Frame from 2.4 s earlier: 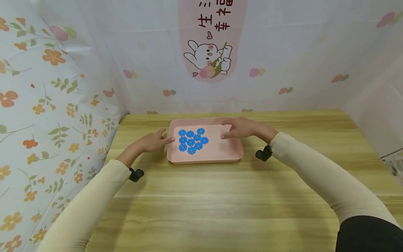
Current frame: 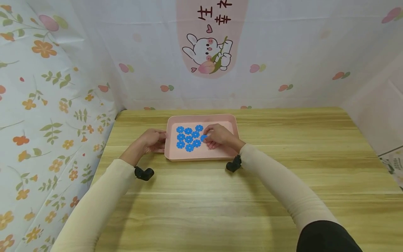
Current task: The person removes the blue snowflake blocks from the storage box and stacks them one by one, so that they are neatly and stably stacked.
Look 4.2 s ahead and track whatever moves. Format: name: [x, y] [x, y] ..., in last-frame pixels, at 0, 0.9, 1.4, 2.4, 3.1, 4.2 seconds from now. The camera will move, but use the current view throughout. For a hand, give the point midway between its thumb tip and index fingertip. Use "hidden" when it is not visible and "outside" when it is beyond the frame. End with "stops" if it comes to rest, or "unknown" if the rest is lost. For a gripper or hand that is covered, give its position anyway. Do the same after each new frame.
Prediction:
blue snowflake block: [204, 139] [213, 134] [228, 128] [250, 130] stops
right hand: [205, 138] [215, 133] [229, 126] [254, 128] [255, 130] [246, 115]

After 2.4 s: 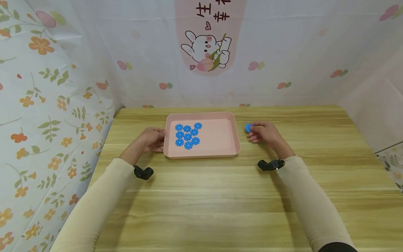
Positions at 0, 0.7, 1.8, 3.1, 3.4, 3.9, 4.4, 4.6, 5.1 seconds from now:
right hand: [253, 126] [254, 128] [245, 113] [201, 120] [200, 123] [200, 124] [201, 128] [202, 129] [205, 128]

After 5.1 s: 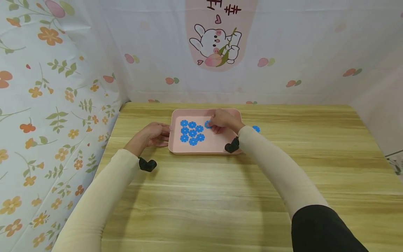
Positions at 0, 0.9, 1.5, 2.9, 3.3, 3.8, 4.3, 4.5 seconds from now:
blue snowflake block: [208, 125] [224, 123] [242, 122] [255, 128] stops
right hand: [211, 125] [225, 122] [244, 119] [259, 126] [258, 126] [258, 120] [247, 111] [240, 110]

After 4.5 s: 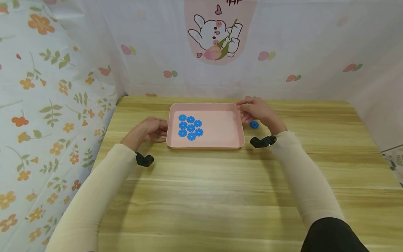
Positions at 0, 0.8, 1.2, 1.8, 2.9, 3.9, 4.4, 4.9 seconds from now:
blue snowflake block: [199, 132] [199, 132] [199, 132] [199, 132] [202, 132] [223, 120] [237, 117] [252, 118]
right hand: [239, 105] [216, 116] [209, 123] [201, 130] [203, 133] [223, 118] [238, 115] [254, 113]

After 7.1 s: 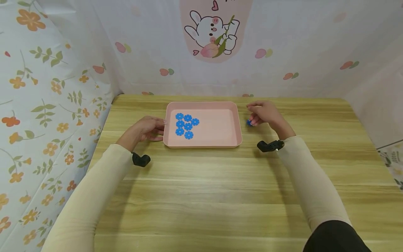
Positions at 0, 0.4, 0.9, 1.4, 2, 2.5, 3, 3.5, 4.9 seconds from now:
blue snowflake block: [195, 122] [195, 122] [195, 122] [195, 122] [195, 122] [201, 126] [204, 125] [207, 126] [241, 112]
right hand: [250, 107] [236, 103] [217, 108] [208, 113] [198, 121] [201, 127] [207, 128] [207, 126] [242, 109]

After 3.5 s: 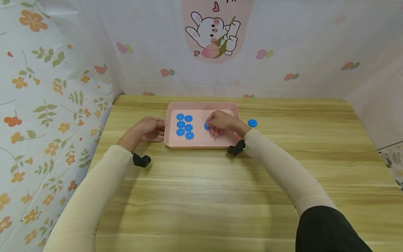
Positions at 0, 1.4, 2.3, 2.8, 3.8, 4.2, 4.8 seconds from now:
blue snowflake block: [207, 126] [241, 113] [253, 120] stops
right hand: [208, 126] [243, 109] [257, 117] [256, 118] [254, 109] [238, 109] [210, 117]

